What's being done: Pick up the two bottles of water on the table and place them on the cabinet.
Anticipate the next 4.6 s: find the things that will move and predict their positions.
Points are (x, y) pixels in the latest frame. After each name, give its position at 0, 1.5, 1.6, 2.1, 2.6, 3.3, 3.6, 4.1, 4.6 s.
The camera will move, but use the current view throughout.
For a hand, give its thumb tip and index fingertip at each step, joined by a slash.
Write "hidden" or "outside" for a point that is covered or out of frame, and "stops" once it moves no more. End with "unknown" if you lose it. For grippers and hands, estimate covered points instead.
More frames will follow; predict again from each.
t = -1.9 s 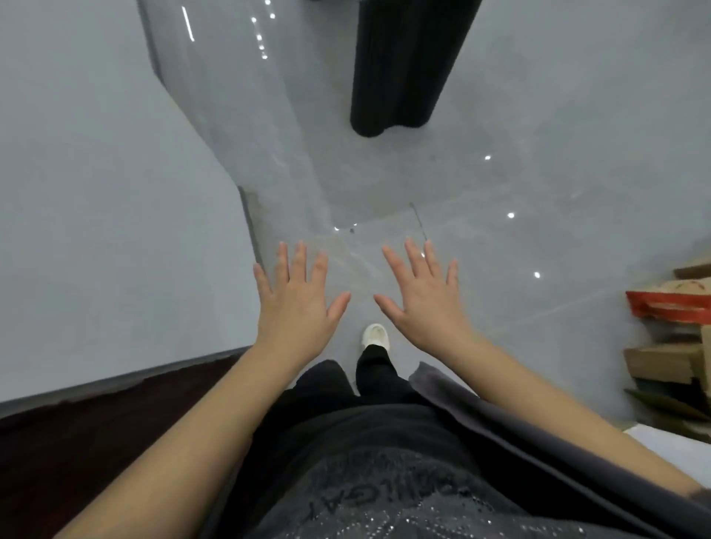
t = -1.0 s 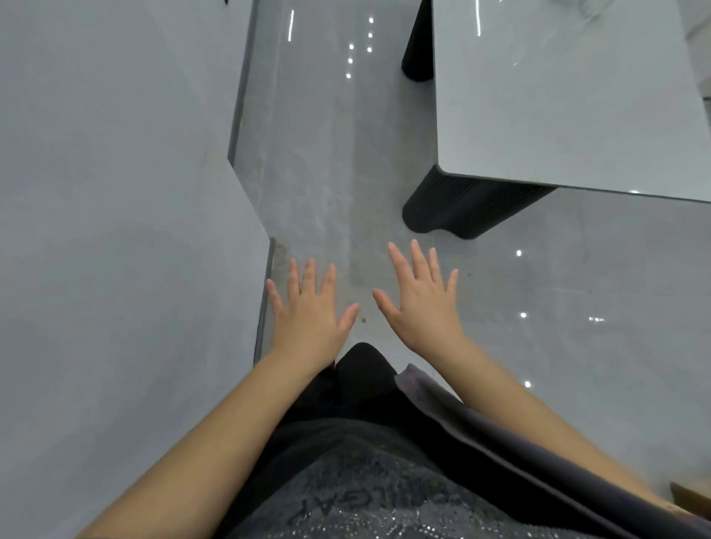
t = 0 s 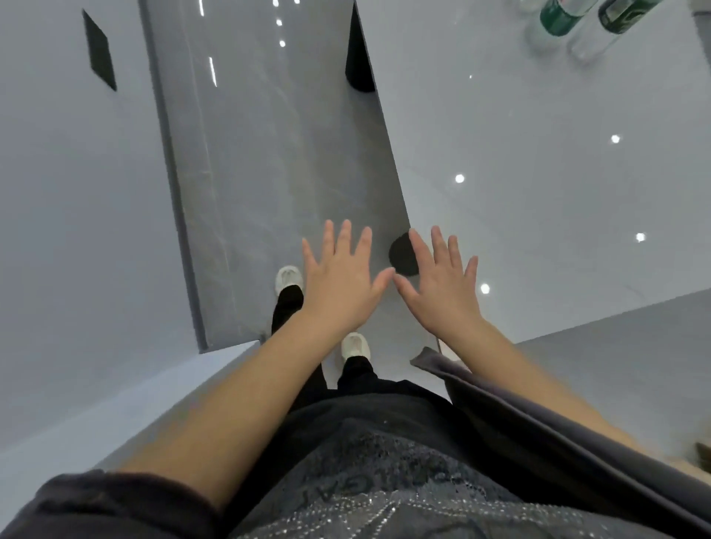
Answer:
left hand: (390, 263)/(363, 222) outside outside outside outside outside outside outside outside
right hand: (396, 271)/(416, 227) outside outside outside outside outside outside outside outside

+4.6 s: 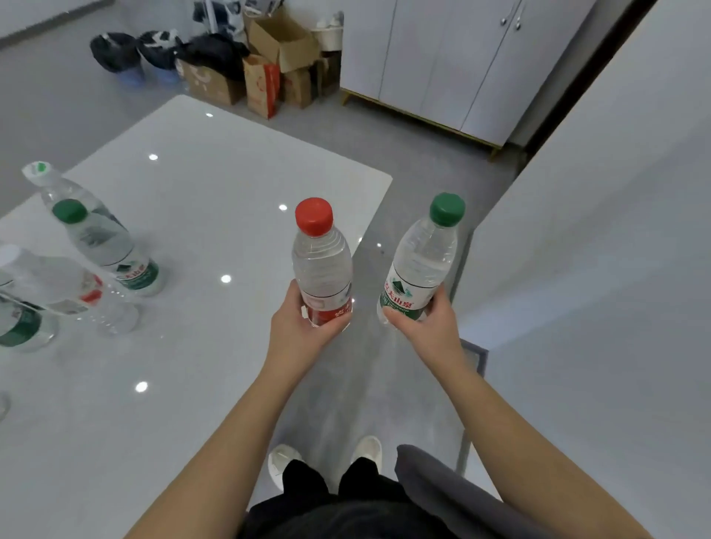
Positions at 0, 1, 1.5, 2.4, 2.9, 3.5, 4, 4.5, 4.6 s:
red-capped water bottle: (323, 267) (580, 69) outside outside outside outside outside outside outside
green-capped water bottle: (420, 262) outside outside outside outside outside outside outside outside
left hand: (353, 315)/(327, 284) (558, 174)/(543, 120) outside outside outside outside outside outside outside
right hand: (384, 310)/(410, 277) (596, 190)/(667, 159) outside outside outside outside outside outside outside

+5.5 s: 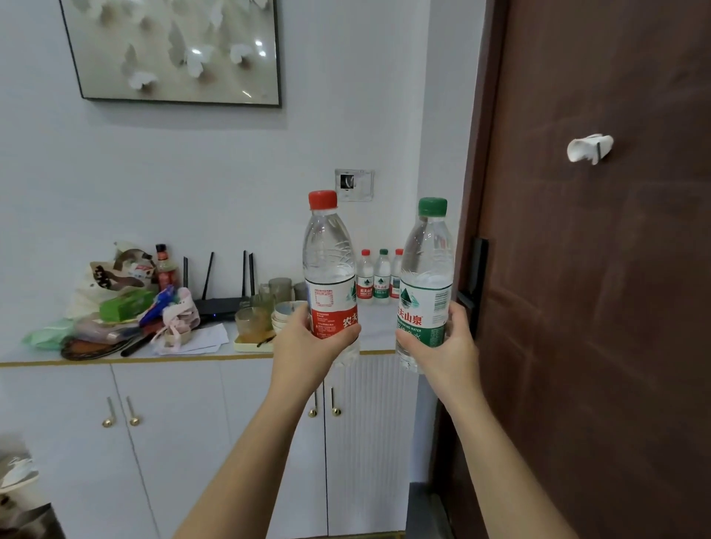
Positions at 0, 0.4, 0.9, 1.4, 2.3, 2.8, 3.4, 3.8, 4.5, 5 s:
red-capped water bottle: (330, 280) (325, 252) (346, 273) (359, 297) (359, 309) (379, 296) (386, 296) stops
green-capped water bottle: (425, 286) (402, 262) (404, 281) (397, 300) (392, 313) (401, 303) (407, 300) stops
left hand: (359, 329)/(331, 301) (336, 277)/(319, 263) (357, 287)/(342, 277) (372, 305)/(357, 297) (368, 317)/(356, 304) (385, 305)/(373, 294) (391, 304)/(379, 293) (390, 303)/(380, 293) (381, 322)/(365, 321) (363, 367)/(338, 366)
right hand: (396, 333)/(431, 297) (366, 282)/(393, 261) (374, 291)/(394, 276) (381, 304)/(395, 291) (380, 315)/(390, 302) (390, 307)/(403, 300) (398, 306)/(409, 302) (398, 305)/(409, 302) (389, 326)/(396, 311) (369, 355)/(358, 344)

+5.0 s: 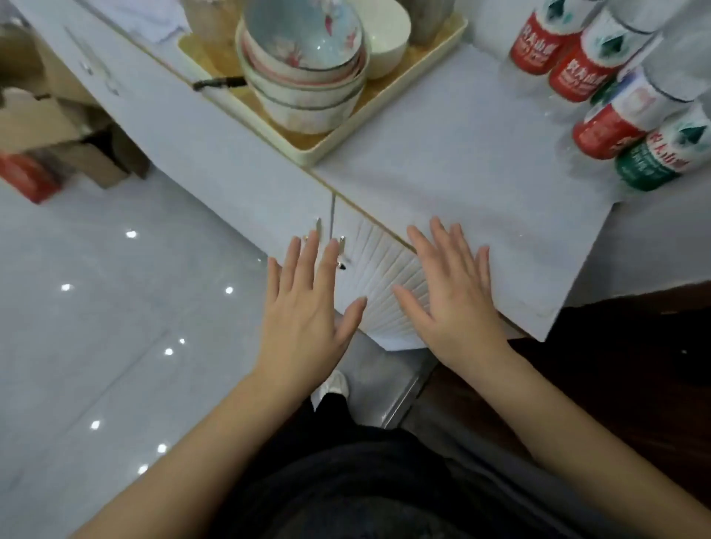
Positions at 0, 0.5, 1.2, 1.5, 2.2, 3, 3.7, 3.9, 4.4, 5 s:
left hand: (361, 295)/(330, 243) (209, 406)/(166, 381) outside outside outside outside unknown
right hand: (396, 282)/(409, 226) (239, 363)/(227, 306) outside outside outside outside outside unknown

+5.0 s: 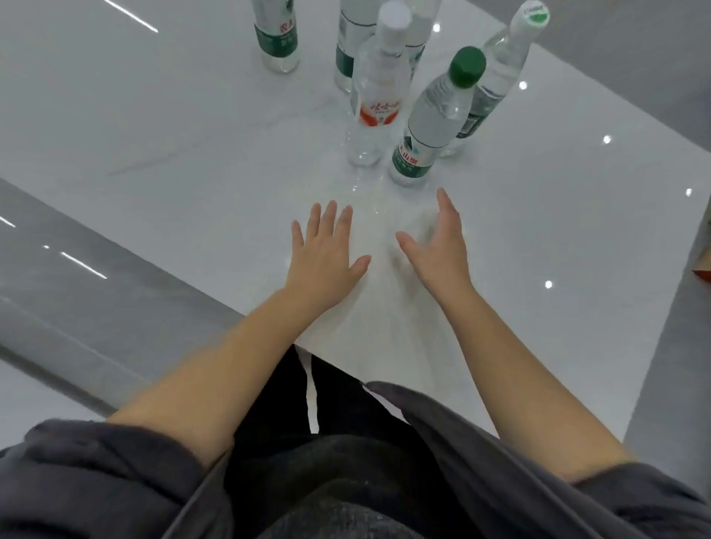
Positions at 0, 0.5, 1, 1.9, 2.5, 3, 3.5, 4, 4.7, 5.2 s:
white-capped water bottle with red label: (379, 91) (385, 112) (349, 183) (374, 214) (443, 316) outside hidden hidden hidden hidden
green-capped water bottle: (434, 120) (442, 133) (413, 206) (437, 273) (488, 457) outside hidden hidden hidden hidden
left hand: (366, 252)/(343, 203) (371, 157)/(356, 118) (337, 206)/(333, 164) (343, 242)/(357, 198) (395, 392)/(431, 336) outside unknown
right hand: (399, 230)/(441, 189) (392, 162)/(432, 149) (367, 209)/(392, 211) (373, 251)/(413, 261) (413, 411)/(466, 427) outside unknown

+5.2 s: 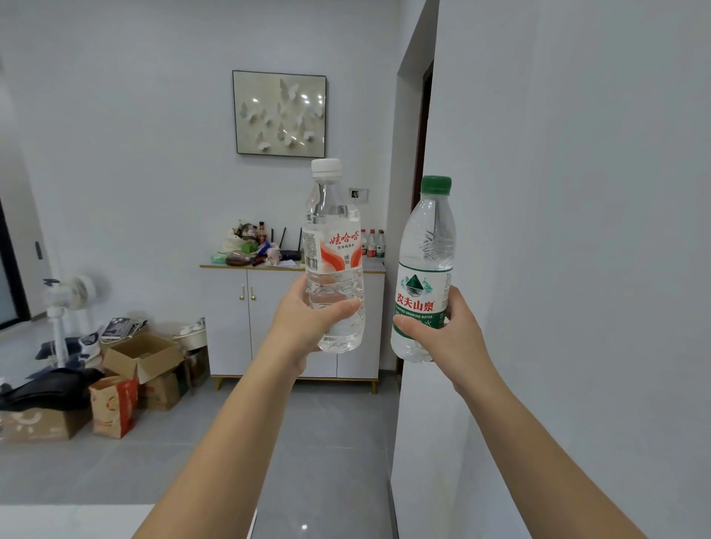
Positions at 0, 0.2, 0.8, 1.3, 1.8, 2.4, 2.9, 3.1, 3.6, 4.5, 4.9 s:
white-capped water bottle with red label: (333, 258) (336, 260) (322, 233) (327, 232) (337, 224) (342, 224) (343, 225) (346, 228) (353, 234) (352, 252) (352, 250)
green-capped water bottle: (424, 270) (420, 271) (378, 241) (378, 236) (377, 226) (370, 227) (367, 227) (369, 230) (370, 234) (366, 252) (365, 252)
left hand: (359, 299)/(339, 274) (360, 297)/(341, 275) (338, 258)/(327, 243) (338, 252)/(331, 240) (346, 238)/(340, 229) (349, 235)/(344, 229) (349, 234)/(345, 228) (352, 237)/(347, 231) (359, 242)/(354, 237) (356, 259)/(351, 255) (357, 257)/(349, 253)
right hand: (395, 318)/(421, 284) (394, 313)/(417, 284) (359, 268)/(379, 249) (361, 256)/(379, 242) (365, 241)/(378, 229) (360, 239)/(370, 229) (358, 238)/(366, 230) (360, 240)/(369, 232) (363, 244)/(370, 238) (360, 259)/(366, 254) (359, 261)/(367, 256)

